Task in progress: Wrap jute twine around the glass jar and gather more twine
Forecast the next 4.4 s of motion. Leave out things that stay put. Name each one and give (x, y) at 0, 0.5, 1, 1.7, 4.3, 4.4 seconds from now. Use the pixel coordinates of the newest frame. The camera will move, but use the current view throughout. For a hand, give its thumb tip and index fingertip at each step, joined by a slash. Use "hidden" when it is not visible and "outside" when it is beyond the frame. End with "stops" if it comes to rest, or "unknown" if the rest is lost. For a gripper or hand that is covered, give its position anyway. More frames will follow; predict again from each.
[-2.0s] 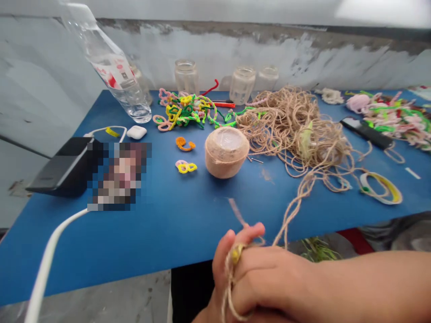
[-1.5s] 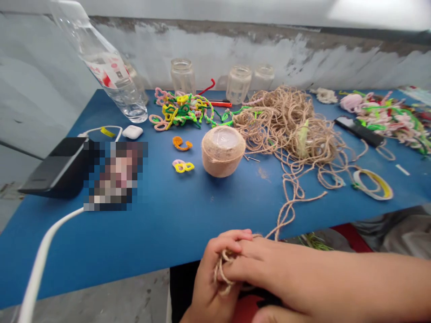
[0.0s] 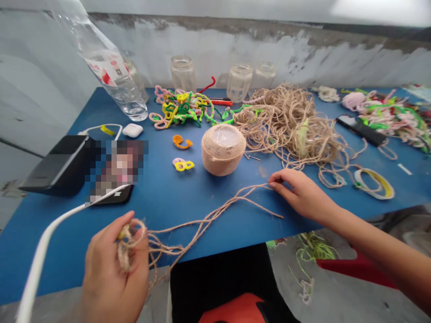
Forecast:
length of jute twine: (199, 229) (200, 226) (212, 214) (192, 198) (185, 217) (185, 222)
right hand: (270, 185)/(269, 186) (277, 186)/(276, 189) (299, 164)/(297, 163) (264, 187)/(264, 189) (264, 193)/(257, 191) (264, 196)/(258, 194)

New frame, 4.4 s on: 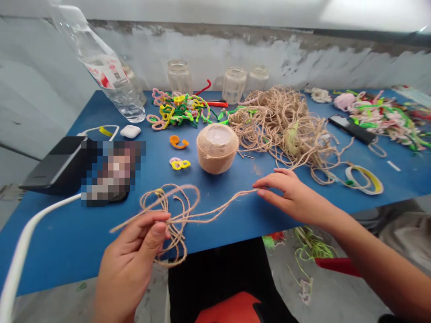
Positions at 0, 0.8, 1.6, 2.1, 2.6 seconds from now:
length of jute twine: (181, 218) (180, 223) (160, 234) (173, 228) (187, 214)
left hand: (167, 222)/(167, 217) (238, 234)/(245, 240) unknown
right hand: (257, 193)/(252, 191) (243, 239)/(222, 207) (408, 142)/(410, 129) (317, 151)/(323, 132) (227, 247)/(230, 249)

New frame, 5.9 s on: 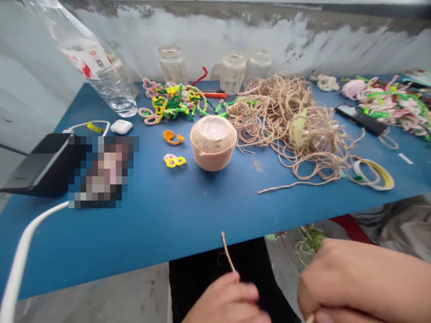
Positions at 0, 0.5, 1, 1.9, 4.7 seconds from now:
length of jute twine: hidden (259, 277) (221, 212) (246, 235) (266, 277)

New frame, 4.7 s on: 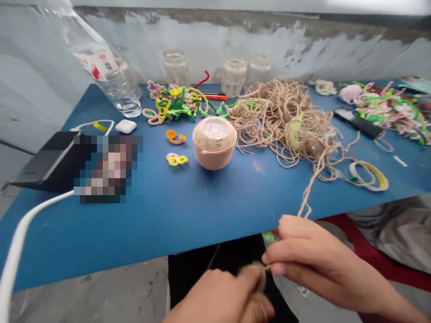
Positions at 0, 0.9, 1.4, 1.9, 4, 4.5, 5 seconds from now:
length of jute twine: (263, 269) (245, 236) (255, 239) (260, 254) (216, 196) (195, 188) (225, 234)
left hand: (261, 284)/(263, 265) (242, 251)/(238, 205) (266, 249)/(262, 224) (277, 279)/(285, 276) unknown
right hand: (272, 267)/(268, 267) (280, 252)/(276, 255) (277, 256)/(270, 256) (268, 241)/(267, 244) (340, 114)/(333, 116) (237, 272)/(219, 230) (236, 260)/(231, 274)

